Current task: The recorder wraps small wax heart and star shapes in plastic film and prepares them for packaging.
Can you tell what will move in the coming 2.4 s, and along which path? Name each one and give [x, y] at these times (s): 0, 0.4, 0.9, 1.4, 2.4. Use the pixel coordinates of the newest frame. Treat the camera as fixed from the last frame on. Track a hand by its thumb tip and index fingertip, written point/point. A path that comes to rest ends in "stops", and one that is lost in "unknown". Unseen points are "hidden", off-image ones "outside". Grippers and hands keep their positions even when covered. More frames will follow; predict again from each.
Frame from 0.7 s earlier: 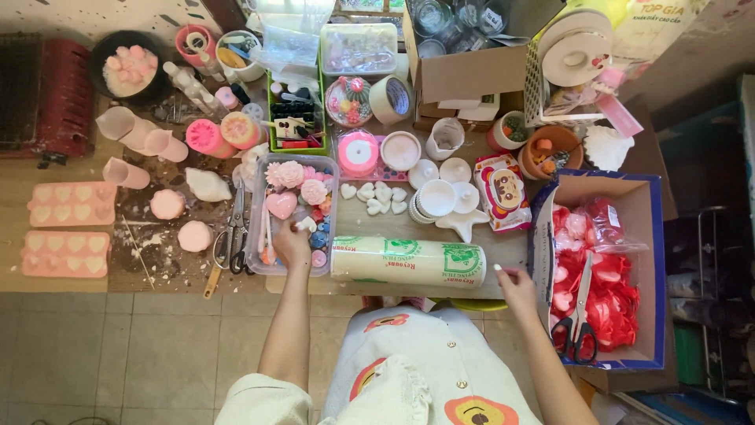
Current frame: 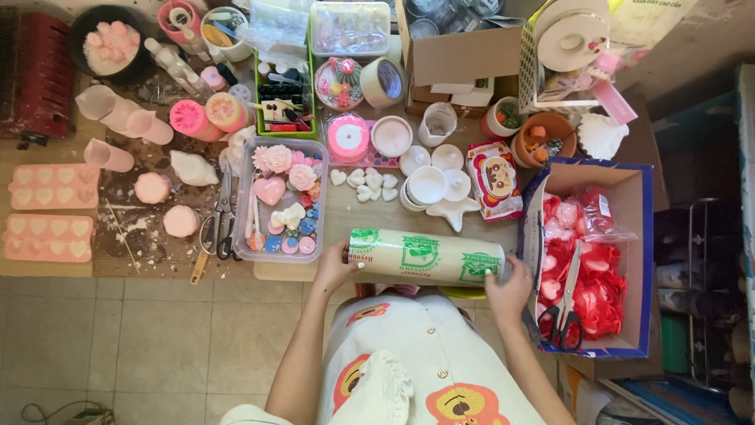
left hand: [360, 265]/[354, 249] [362, 267]/[356, 249] [370, 241]/[370, 223] [368, 236]/[372, 230] [364, 256]/[365, 252]
right hand: [486, 271]/[499, 257] [401, 245]/[402, 237] [404, 236]/[405, 234] [408, 232]/[408, 233] [491, 246]/[522, 242]

